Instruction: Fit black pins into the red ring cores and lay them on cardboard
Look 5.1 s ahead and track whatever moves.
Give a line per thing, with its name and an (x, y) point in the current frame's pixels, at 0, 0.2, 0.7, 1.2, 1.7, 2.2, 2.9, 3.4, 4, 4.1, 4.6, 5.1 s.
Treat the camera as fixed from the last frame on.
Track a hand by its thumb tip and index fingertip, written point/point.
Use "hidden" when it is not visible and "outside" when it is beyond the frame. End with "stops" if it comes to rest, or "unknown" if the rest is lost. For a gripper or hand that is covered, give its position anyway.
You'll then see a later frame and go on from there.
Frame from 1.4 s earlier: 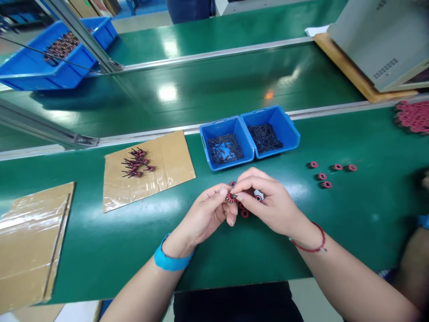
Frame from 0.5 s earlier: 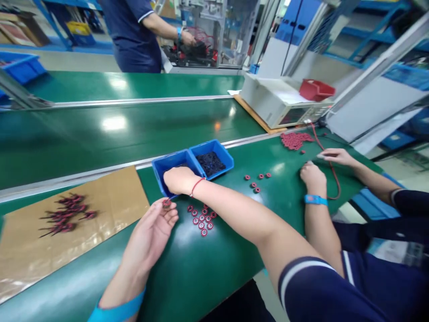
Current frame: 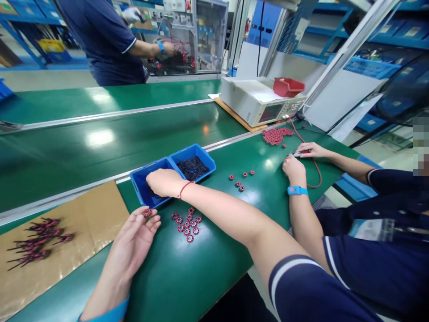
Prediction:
red ring core: (147, 213) (146, 212) (148, 223) (153, 224) (151, 222) (151, 222) (160, 224) (162, 223) (136, 217) (126, 215) (137, 215) (149, 219)
black pin: hidden hidden hidden hidden hidden hidden hidden hidden hidden hidden (154, 180) (160, 208)
left hand: (147, 214)/(147, 209) (144, 213)/(144, 208) (148, 221)/(153, 218) (151, 222)/(157, 220) (150, 222)/(155, 219) (150, 222)/(155, 218) (157, 219)/(166, 224) (159, 219)/(166, 226) (133, 215)/(141, 214) (125, 214)/(133, 213) (139, 217)/(142, 213) (153, 221)/(149, 218)
right hand: (156, 185)/(153, 188) (155, 182)/(153, 188) (164, 211)/(164, 212) (168, 206)/(169, 206) (169, 206)/(168, 207) (167, 208)/(164, 209) (170, 208)/(169, 208) (169, 211)/(167, 213) (160, 192)/(155, 191) (159, 191)/(155, 192) (158, 180)/(153, 180) (160, 203)/(166, 203)

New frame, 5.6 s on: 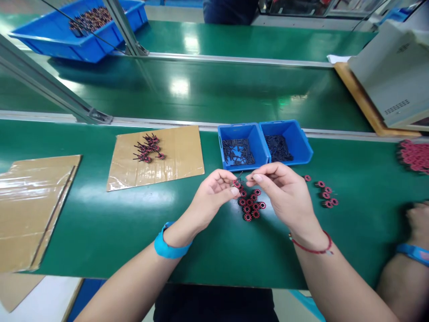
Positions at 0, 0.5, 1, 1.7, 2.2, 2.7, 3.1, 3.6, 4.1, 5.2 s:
red ring core: (237, 184) (238, 185) (195, 160) (168, 158) stops
black pin: hidden hidden hidden (269, 141) (268, 170) (244, 190) (247, 185) (247, 188) (247, 187) hidden
left hand: (241, 189)/(235, 181) (241, 189)/(236, 181) (201, 165)/(202, 161) (219, 190)/(221, 182) (241, 198)/(241, 193) (238, 191)/(237, 184) (243, 193)/(240, 184) (244, 198)/(242, 190) (243, 192)/(241, 186) (241, 191)/(233, 182)
right hand: (253, 174)/(254, 176) (250, 178)/(246, 174) (274, 148)/(271, 144) (275, 141)/(268, 143) (273, 167)/(276, 169) (248, 191)/(252, 193) (245, 187)/(244, 183) (247, 189)/(247, 193) (246, 188)/(243, 188) (241, 187)/(241, 188)

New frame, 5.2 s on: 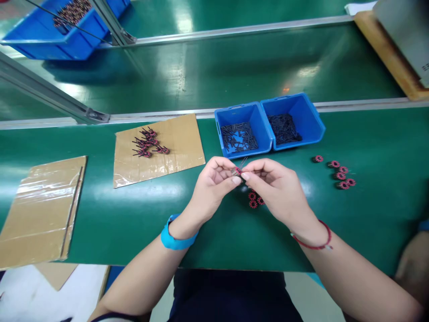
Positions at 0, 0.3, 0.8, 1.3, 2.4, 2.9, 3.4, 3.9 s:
left hand: (242, 179)/(233, 169) (243, 179)/(233, 169) (238, 172)/(230, 166) (243, 179)/(238, 171) (243, 179)/(235, 170) (242, 179)/(235, 169) (244, 181)/(238, 170) (241, 179)/(244, 168)
right hand: (242, 175)/(242, 175) (241, 172)/(243, 176) (254, 168)/(254, 166) (248, 172)/(245, 177) (257, 165)/(262, 163) (258, 166)/(261, 164) (252, 170)/(253, 167) (250, 171)/(249, 169)

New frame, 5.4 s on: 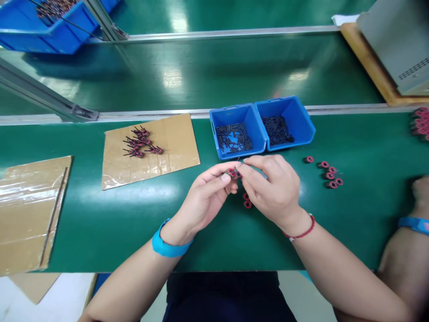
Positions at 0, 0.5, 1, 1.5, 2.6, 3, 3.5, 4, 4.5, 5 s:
red ring core: (233, 174) (233, 174) (235, 177) (235, 178) (196, 150) (194, 150) (232, 175) (231, 173) (216, 160) (207, 155)
left hand: (232, 175)/(239, 165) (235, 179)/(233, 169) (239, 181)/(235, 173) (238, 182)/(235, 174) (193, 149)/(196, 149) (193, 149)/(195, 148) (231, 174)/(232, 170) (231, 174)/(233, 170) (216, 161)/(215, 157) (205, 154)/(205, 152)
right hand: (246, 172)/(233, 172) (243, 172)/(240, 171) (238, 174)/(240, 176) (240, 175)/(242, 178) (220, 201)/(214, 200) (213, 202)/(212, 208) (251, 161)/(253, 161) (251, 164)/(252, 163) (237, 143)/(228, 138) (229, 134)/(225, 136)

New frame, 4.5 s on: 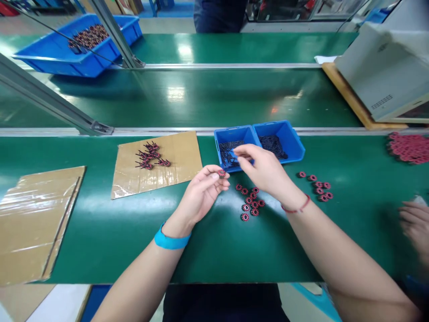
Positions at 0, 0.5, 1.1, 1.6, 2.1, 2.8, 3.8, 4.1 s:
red ring core: (221, 174) (211, 169) (225, 178) (232, 183) (222, 174) (218, 175) (234, 189) (234, 187)
black pin: hidden (227, 150) (236, 170) (238, 180) hidden hidden hidden hidden
black pin: hidden hidden hidden hidden hidden (229, 169) (240, 183) (237, 181)
left hand: (221, 175)/(220, 171) (212, 168)/(212, 167) (224, 176)/(226, 176) (230, 181)/(232, 180) (221, 174)/(222, 172) (218, 173)/(221, 172) (231, 183)/(237, 187) (231, 183)/(237, 186)
right hand: (239, 159)/(231, 155) (231, 150)/(228, 152) (242, 162)/(243, 162) (247, 172)/(249, 175) (234, 156)/(228, 149) (233, 165)/(233, 168) (247, 174)/(249, 175) (246, 176)/(240, 174)

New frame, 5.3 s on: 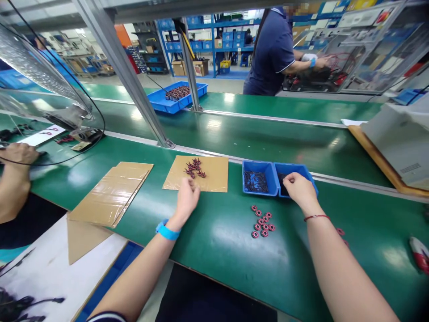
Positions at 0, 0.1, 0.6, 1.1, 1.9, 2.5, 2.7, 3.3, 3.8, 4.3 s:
red ring core: (254, 207) (254, 207) (254, 207) (254, 204) (258, 202) (253, 197) stops
black pin: hidden hidden (288, 187) (284, 195) (261, 203) stops
left hand: (201, 186)/(200, 181) (215, 193)/(213, 186) (224, 202)/(227, 197) (255, 208)/(257, 205) (261, 208)/(256, 202) (256, 203)/(252, 194) (258, 204)/(251, 195) (257, 206)/(253, 199) stops
right hand: (286, 180)/(284, 183) (288, 179)/(287, 182) (297, 186)/(299, 185) (286, 194)/(287, 195) (261, 205)/(257, 205) (261, 196)/(259, 192) (256, 201)/(255, 200) (267, 194)/(268, 197) (266, 197)/(266, 198) (262, 198)/(262, 201)

